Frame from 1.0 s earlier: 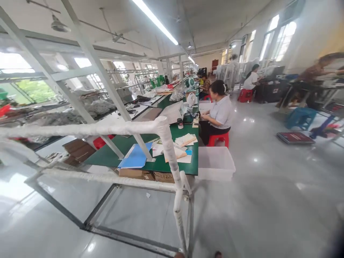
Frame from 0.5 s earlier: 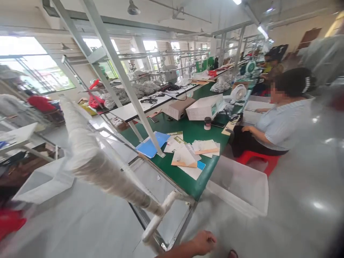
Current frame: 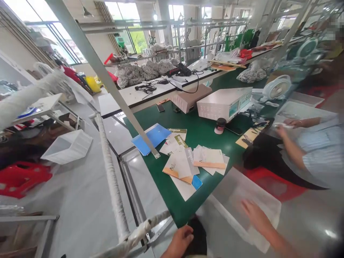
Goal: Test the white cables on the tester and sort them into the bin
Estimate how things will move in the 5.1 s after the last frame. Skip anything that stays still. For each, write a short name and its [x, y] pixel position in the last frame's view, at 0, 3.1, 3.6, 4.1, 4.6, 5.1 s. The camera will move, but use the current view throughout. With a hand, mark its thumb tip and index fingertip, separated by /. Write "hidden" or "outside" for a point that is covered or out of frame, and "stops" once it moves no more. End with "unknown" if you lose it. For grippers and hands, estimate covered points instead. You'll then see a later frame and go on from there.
orange-striped A5 notebook stacked with a grey one: [210, 158] [218, 151] [222, 151] [233, 148] [218, 147] [237, 144]
right hand: [242, 204]/[234, 204] [226, 155]/[225, 153] [229, 156]/[230, 156] unknown

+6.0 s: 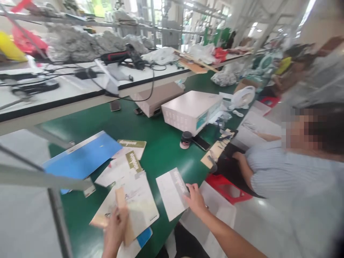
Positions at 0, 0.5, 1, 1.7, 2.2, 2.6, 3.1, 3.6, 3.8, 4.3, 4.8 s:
white notebook with grey band: [174, 193] [182, 191] [183, 186] [174, 189] [177, 185] [177, 185] [178, 184] [177, 184] [177, 185] [177, 185] [173, 186]
ballpoint pen: [197, 200] [207, 211] hidden hidden [197, 209] [197, 209] [198, 208] [199, 207] [198, 207] [199, 207] [202, 204]
right hand: [185, 196]/[185, 187] [194, 191]/[198, 197] [188, 200]/[190, 202] [181, 191]/[180, 190] [191, 183]/[188, 189] [193, 183]/[189, 188] [193, 183]/[189, 188] [193, 183]/[190, 188] [193, 183]/[190, 188] [192, 184]/[189, 186] [178, 197]/[184, 194]

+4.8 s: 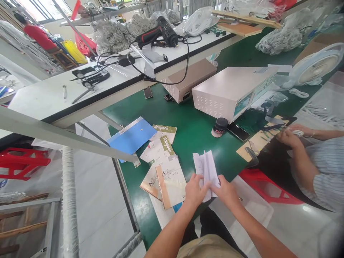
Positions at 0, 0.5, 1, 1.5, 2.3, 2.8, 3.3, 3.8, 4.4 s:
white notebook with grey band: [206, 174] [202, 170] [201, 169] [201, 169] [213, 162] stops
ballpoint pen: [239, 198] [231, 173] [215, 207] [209, 212] [211, 165] [212, 163] [209, 163] stops
left hand: [207, 183]/[205, 179] [184, 177]/[182, 179] [184, 176]/[184, 177] [183, 176]/[183, 177] [191, 170]/[192, 161] [199, 171]/[200, 163] [199, 168]/[200, 160] stops
right hand: [210, 185]/[217, 183] [225, 173]/[229, 169] [213, 204]/[208, 202] [208, 206]/[204, 209] [203, 157]/[201, 155] [201, 157]/[201, 157] [200, 157]/[201, 160] stops

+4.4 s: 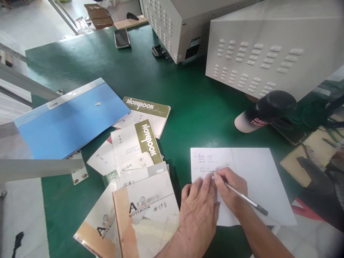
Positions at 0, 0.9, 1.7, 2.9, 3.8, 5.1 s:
ballpoint pen: [241, 194] [244, 197] [241, 196] [242, 196] [243, 196] [310, 235]
right hand: [216, 173]/[217, 181] [218, 174]/[220, 182] [217, 173]/[218, 181] [218, 173]/[221, 182] [220, 173]/[222, 182] [306, 226]/[299, 211]

